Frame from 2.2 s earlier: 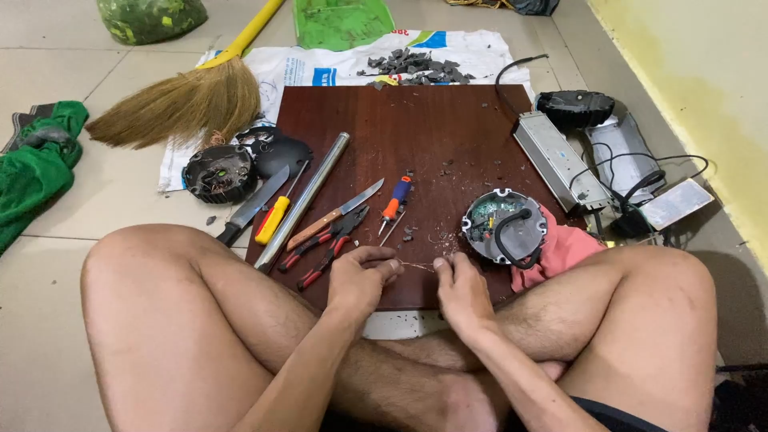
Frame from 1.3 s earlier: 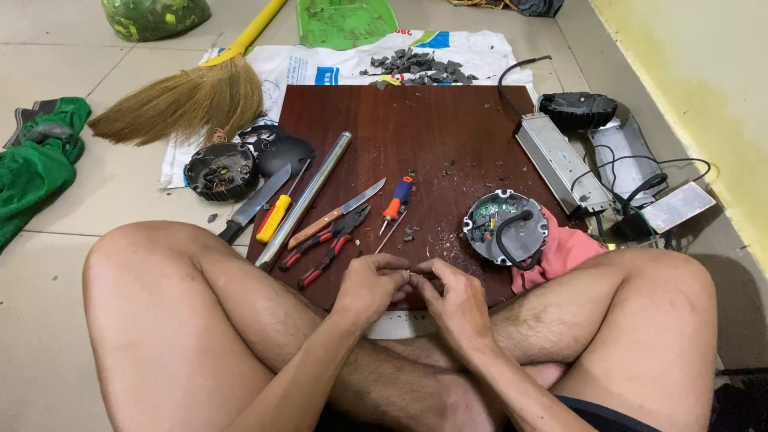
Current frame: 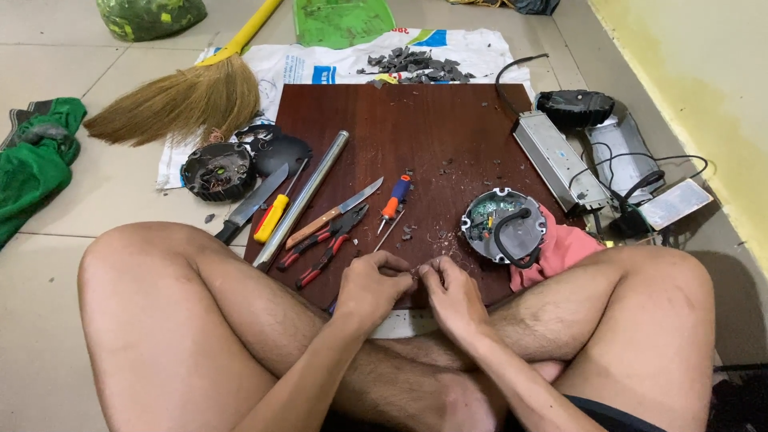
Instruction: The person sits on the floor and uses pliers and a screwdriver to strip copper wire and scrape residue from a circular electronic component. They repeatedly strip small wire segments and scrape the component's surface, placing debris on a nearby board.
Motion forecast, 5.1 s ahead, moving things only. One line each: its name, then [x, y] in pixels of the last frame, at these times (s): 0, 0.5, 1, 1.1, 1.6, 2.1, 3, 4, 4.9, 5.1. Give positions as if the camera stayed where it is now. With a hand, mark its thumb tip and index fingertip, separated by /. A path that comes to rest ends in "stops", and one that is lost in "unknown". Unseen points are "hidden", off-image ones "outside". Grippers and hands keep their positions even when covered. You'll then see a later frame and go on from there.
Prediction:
left hand: [411, 285]/[406, 273] [402, 275]/[403, 263] [398, 282]/[403, 262] [404, 277]/[401, 264] [399, 276]/[401, 263] [390, 271]/[396, 256] [410, 279]/[406, 258] [414, 278]/[409, 275] [412, 286]/[411, 274] [404, 271]/[405, 275]

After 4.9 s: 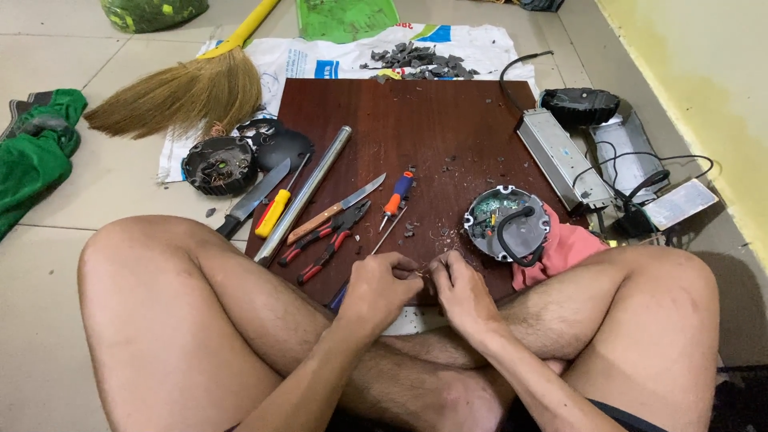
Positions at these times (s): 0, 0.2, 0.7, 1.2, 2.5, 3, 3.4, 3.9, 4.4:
small copper wire coil: [425, 272] [426, 269] [417, 272] [429, 274] [424, 271] [411, 264] [409, 275] [423, 270] [425, 273]
left hand: [415, 283]/[414, 271] [408, 268]/[408, 272] [416, 271]/[413, 263] [417, 281]/[415, 276] [420, 270]/[418, 262] [400, 262]/[403, 255] [402, 254]/[394, 253] [412, 276]/[411, 266] [416, 276]/[419, 275]
right hand: [436, 267]/[432, 269] [433, 265]/[428, 268] [421, 276]/[419, 274] [433, 266]/[432, 280] [431, 264]/[422, 276] [419, 263]/[412, 265] [417, 277]/[414, 274] [430, 267]/[419, 258] [429, 277]/[426, 274]

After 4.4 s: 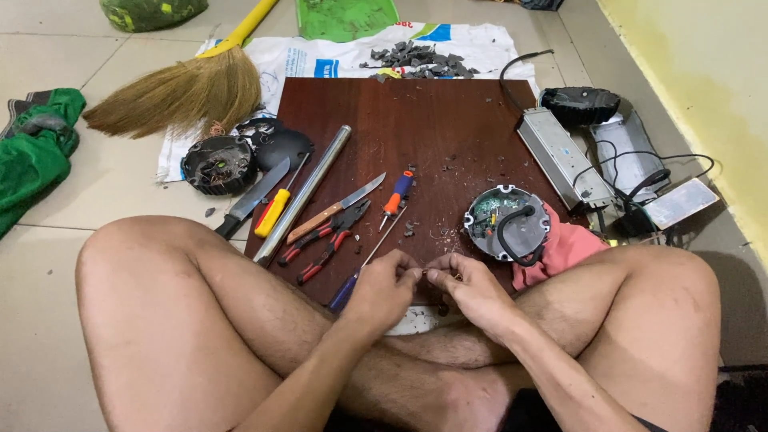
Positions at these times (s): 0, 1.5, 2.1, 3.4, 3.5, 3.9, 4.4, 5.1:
small copper wire coil: [425, 274] [430, 283] [435, 283] [416, 277] [424, 275] [452, 268] hidden hidden
left hand: [416, 276]/[418, 275] [420, 278]/[420, 274] [433, 281]/[424, 277] [413, 267]/[412, 267] [414, 266]/[414, 268] [395, 272]/[396, 265] [398, 242]/[420, 276] [367, 229]/[385, 266]
right hand: [429, 277]/[426, 274] [433, 278]/[431, 262] [437, 274]/[435, 261] [415, 281]/[414, 282] [425, 275]/[424, 282] [469, 242]/[450, 248] [440, 257]/[429, 236] [386, 243]/[393, 227]

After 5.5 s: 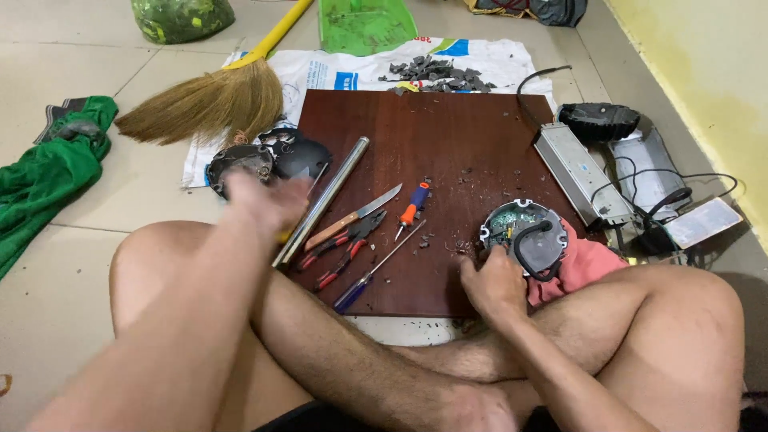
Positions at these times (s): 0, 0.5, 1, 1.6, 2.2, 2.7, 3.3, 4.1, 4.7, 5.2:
small copper wire coil: hidden [442, 256] [436, 278] [456, 284] [429, 270] [432, 280] [434, 284] [441, 284] [449, 279] [439, 285]
left hand: [229, 174]/[276, 178] [421, 267]/[413, 253] [430, 282]/[429, 272] [427, 295]/[435, 283] [417, 275]/[412, 260] [433, 293]/[435, 276] [433, 293]/[428, 285] [430, 292]/[437, 282] [441, 289]/[436, 285] [432, 289]/[435, 282]
right hand: [462, 260]/[484, 264] [455, 264]/[445, 255] [445, 283]/[439, 275] [462, 280]/[462, 281] [479, 270]/[496, 261] [441, 288]/[437, 284] [446, 287]/[442, 286] [452, 282]/[444, 286] [459, 280]/[456, 281] [446, 288]/[442, 283]

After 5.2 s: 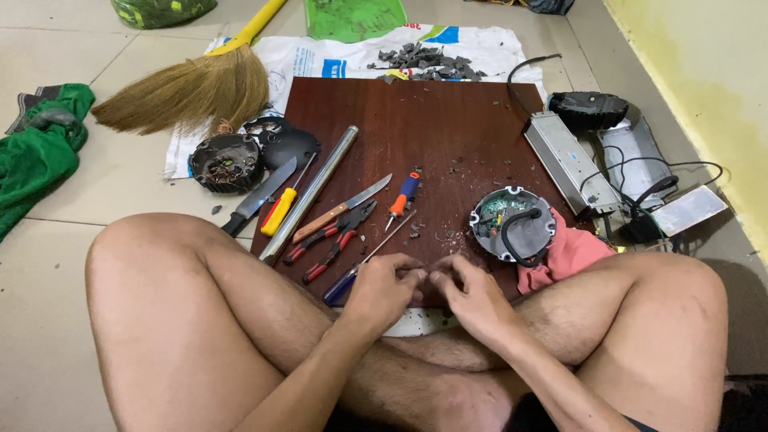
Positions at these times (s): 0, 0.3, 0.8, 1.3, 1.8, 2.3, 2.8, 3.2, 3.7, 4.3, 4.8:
red and black pliers: [335, 234] [335, 234] [341, 229] [369, 229] [424, 252] [433, 257] [436, 260] [432, 236] [454, 249] [459, 247] [460, 253]
small copper wire coil: [428, 275] [444, 259] [450, 251] [456, 246] [467, 242] [470, 240] [469, 242] hidden hidden hidden hidden
left hand: [421, 279]/[424, 272] [370, 266]/[362, 252] [327, 232]/[320, 231] [348, 246]/[348, 237] [394, 274]/[399, 252] [406, 276]/[408, 259] [414, 282]/[411, 267] [431, 260]/[427, 270] [445, 280]/[441, 284] [447, 279]/[447, 283] [452, 280]/[439, 281]
right hand: [435, 278]/[432, 273] [453, 258]/[447, 272] [455, 253]/[453, 258] [459, 246]/[462, 249] [466, 245]/[468, 241] [467, 244]/[470, 245] [467, 247]/[468, 247] [401, 329]/[386, 321] [409, 324]/[393, 306] [407, 296]/[403, 287] [396, 320]/[390, 311]

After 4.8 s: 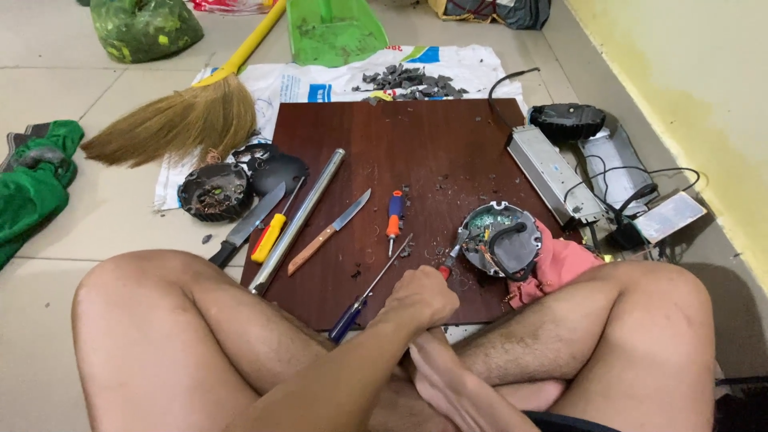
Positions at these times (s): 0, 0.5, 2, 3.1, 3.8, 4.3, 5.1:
red and black pliers: [445, 269] [416, 266] [332, 264] stops
small copper wire coil: hidden hidden [439, 281] [444, 278] [462, 278] [467, 266] [528, 254]
left hand: [441, 294]/[430, 296] [407, 287]/[409, 279] [422, 292]/[427, 281] [440, 284]/[440, 280] [432, 277]/[428, 269] [422, 266]/[421, 271] [348, 248]/[351, 247]
right hand: [389, 337]/[383, 328] [456, 262]/[465, 249] [438, 287]/[441, 285] [446, 279]/[442, 273] [466, 267]/[465, 265] [463, 269]/[463, 264] [527, 248]/[539, 243]

